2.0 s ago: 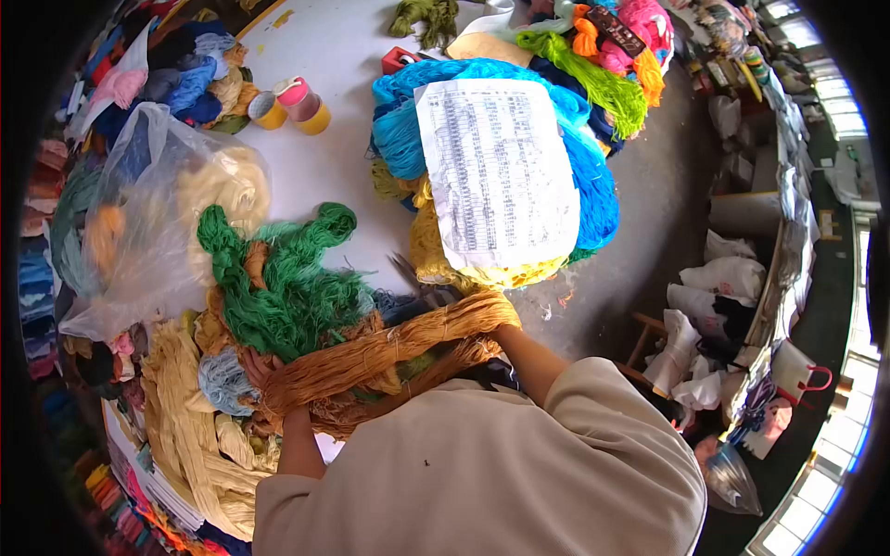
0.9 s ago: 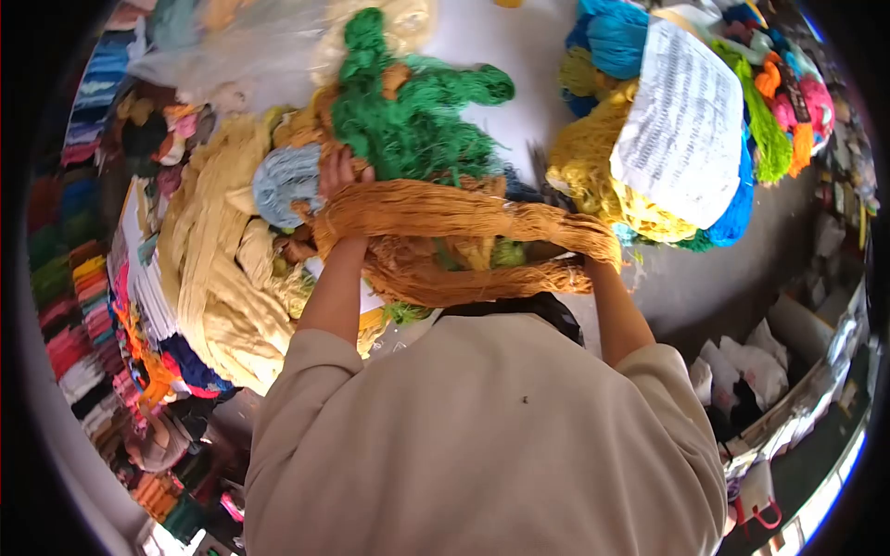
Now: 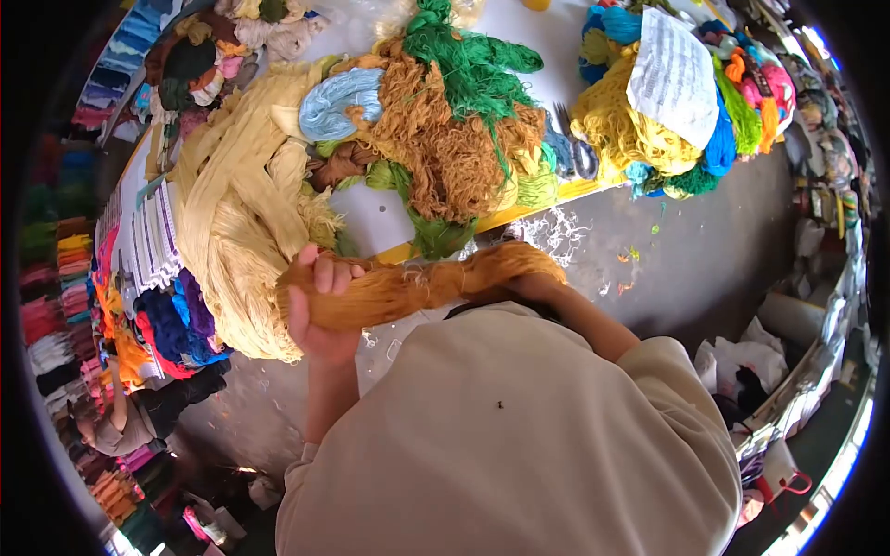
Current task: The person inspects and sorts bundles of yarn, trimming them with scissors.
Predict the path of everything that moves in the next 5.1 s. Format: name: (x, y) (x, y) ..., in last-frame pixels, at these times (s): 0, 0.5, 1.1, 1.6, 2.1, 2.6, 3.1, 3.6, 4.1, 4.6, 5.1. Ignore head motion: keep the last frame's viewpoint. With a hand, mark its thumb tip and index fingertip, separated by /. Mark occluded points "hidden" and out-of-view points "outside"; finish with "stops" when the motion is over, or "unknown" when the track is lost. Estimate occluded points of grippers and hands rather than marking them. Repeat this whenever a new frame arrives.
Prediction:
golden-brown yarn skein: (410, 288) (458, 189) (482, 180) (420, 212) (375, 327) (373, 491) (414, 448) (371, 456) (380, 447) (388, 464) (357, 491)
large scissors: (572, 145) (572, 145) (572, 145) (566, 140) (599, 203) (414, 389) (472, 366) (461, 378) (458, 384) (404, 355) (534, 246)
left hand: (289, 296)/(311, 242) (476, 146)/(466, 142) (466, 116)/(471, 111) (428, 195)/(405, 178) (403, 306)/(352, 271) (458, 475)/(336, 466) (353, 485)/(334, 439) (326, 486)/(310, 438) (328, 472)/(315, 409) (341, 491)/(326, 424) (355, 485)/(302, 438)
right hand: (501, 281)/(501, 271) (529, 279)/(530, 273) (587, 185)/(593, 179) (574, 157)/(581, 144) (586, 220)/(589, 200) (440, 454)/(381, 412) (484, 398)/(453, 389) (471, 397)/(457, 405) (473, 408)/(450, 411) (404, 413)/(356, 401) (535, 257)/(519, 246)

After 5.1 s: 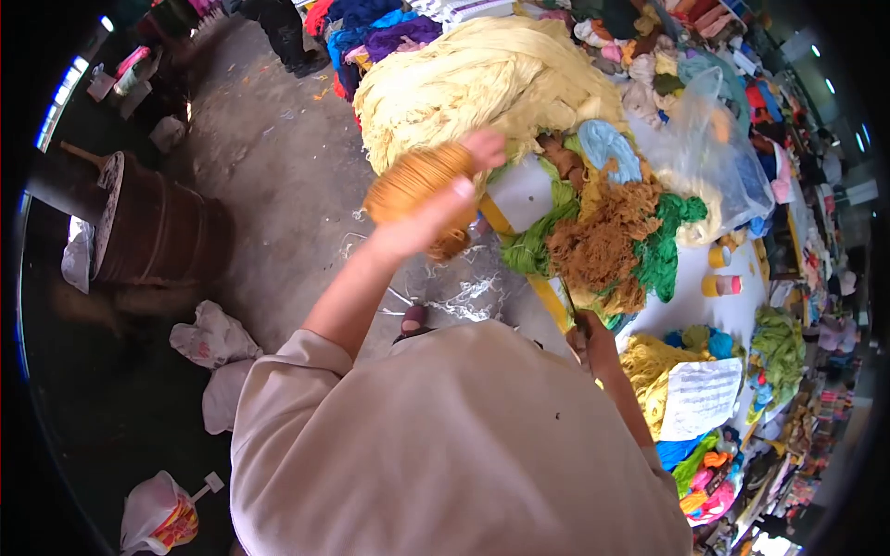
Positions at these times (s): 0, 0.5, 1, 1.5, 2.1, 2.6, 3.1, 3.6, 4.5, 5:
golden-brown yarn skein: (420, 188) (467, 205) (428, 196) (415, 200) (427, 207) (473, 221) (449, 205) (444, 206) (469, 224) (403, 200)
large scissors: (574, 325) (633, 233) (509, 277) (495, 271) (570, 311) (616, 258) (533, 280) (513, 273) (543, 245) (587, 301)
left hand: (471, 184)/(491, 134) (481, 212)/(495, 145) (354, 143)/(437, 113) (362, 150)/(443, 132) (353, 144)/(428, 116) (524, 290)/(558, 186) (357, 141)/(475, 114) (378, 148)/(486, 133) (417, 161)/(518, 166) (465, 230)/(503, 148)
right hand: (576, 325)/(575, 312) (562, 247)/(609, 193) (510, 291)/(488, 278) (488, 308)/(478, 274) (556, 311)/(555, 293) (551, 286)/(607, 201) (531, 288)/(506, 276) (514, 290)/(493, 279) (515, 244)/(521, 203) (560, 302)/(573, 264)

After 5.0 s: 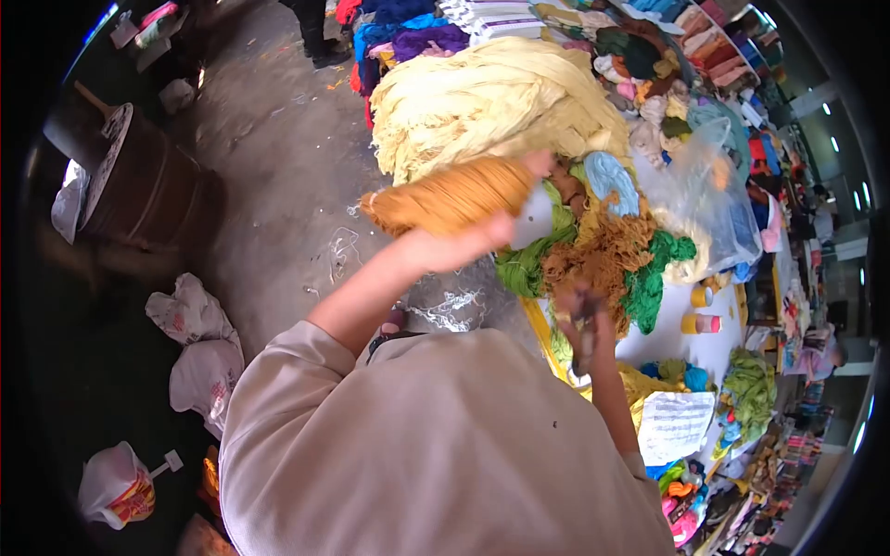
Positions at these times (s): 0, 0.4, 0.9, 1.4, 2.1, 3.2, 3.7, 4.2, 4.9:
golden-brown yarn skein: (448, 196) (489, 230) (473, 198) (459, 202) (449, 213) (442, 217) (434, 200) (462, 226) (460, 208)
large scissors: (584, 320) (637, 273) (531, 281) (511, 281) (588, 334) (611, 272) (501, 287) (568, 288) (587, 328)
left hand: (512, 233)/(542, 166) (510, 271)/(538, 175) (401, 134)/(510, 126) (399, 140)/(503, 134) (395, 136)/(477, 134) (290, 158)/(410, 98) (368, 146)/(459, 135) (400, 157)/(489, 159) (482, 220)/(525, 149)
right hand: (559, 317)/(575, 284) (587, 294)/(631, 223) (532, 298)/(508, 282) (505, 309)/(487, 284) (577, 357)/(573, 331) (581, 277)/(601, 234) (486, 322)/(483, 293) (516, 279)/(537, 240) (563, 328)/(581, 298)

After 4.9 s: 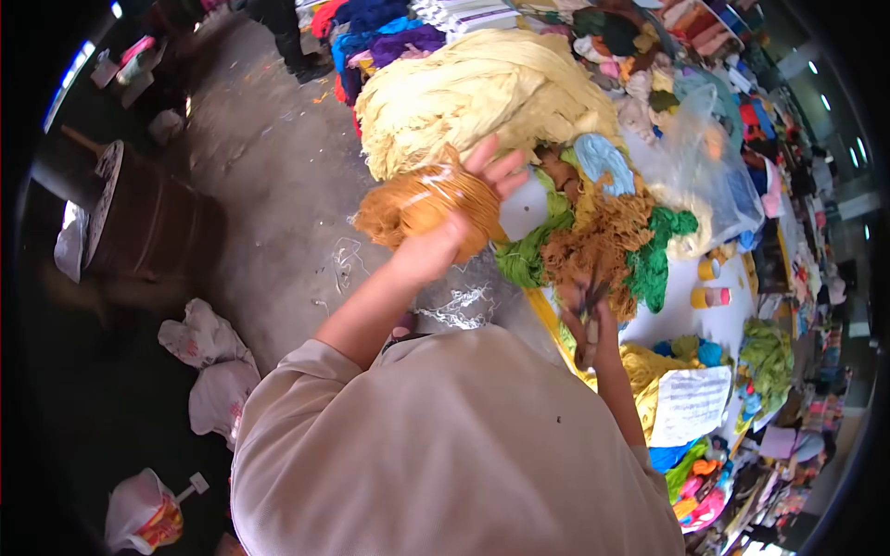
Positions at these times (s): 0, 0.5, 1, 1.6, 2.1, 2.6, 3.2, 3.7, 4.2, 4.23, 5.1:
golden-brown yarn skein: (434, 206) (467, 223) (506, 204) (489, 181) (680, 316) (688, 341) (690, 281) (690, 265) stops
large scissors: (588, 313) (595, 221) (665, 218) (674, 299) (674, 342) (677, 350) (671, 306) (687, 290) (690, 280) (689, 281) (667, 287)
left hand: (452, 215)/(496, 139) (532, 301)/(557, 200) (365, 131)/(490, 84) (539, 196)/(533, 150) (702, 262)/(717, 265) (705, 276)/(698, 303) (702, 243)/(704, 249) (699, 232)/(699, 236) stops
right hand: (565, 315)/(580, 282) (536, 229)/(565, 174) (622, 223)/(633, 178) (602, 195)/(604, 155) (654, 343)/(678, 313) (673, 356)/(680, 329) (680, 300)/(670, 286) (695, 285)/(685, 273) (695, 280)/(684, 266) (694, 281)/(683, 267) (662, 286)/(660, 275)

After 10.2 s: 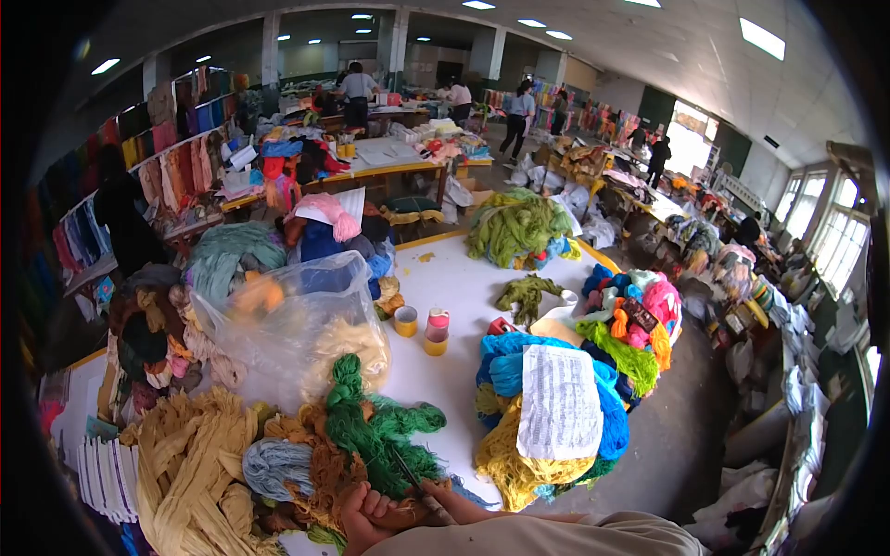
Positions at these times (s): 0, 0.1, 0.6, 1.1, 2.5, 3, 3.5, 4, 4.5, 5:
golden-brown yarn skein: (399, 514) (399, 513) (401, 512) (419, 532) (525, 527) outside outside outside outside outside
large scissors: (420, 489) (420, 489) (420, 490) (435, 507) outside outside outside outside outside outside
left hand: (361, 484)/(366, 489) (361, 484)/(366, 489) (361, 484)/(367, 489) (376, 503)/(380, 508) (494, 503)/(501, 512) outside outside outside outside outside
right hand: (420, 492)/(406, 493) (420, 493)/(406, 494) (423, 500)/(410, 494) (437, 519)/(425, 509) (607, 552)/outside outside outside outside outside (586, 552)/outside

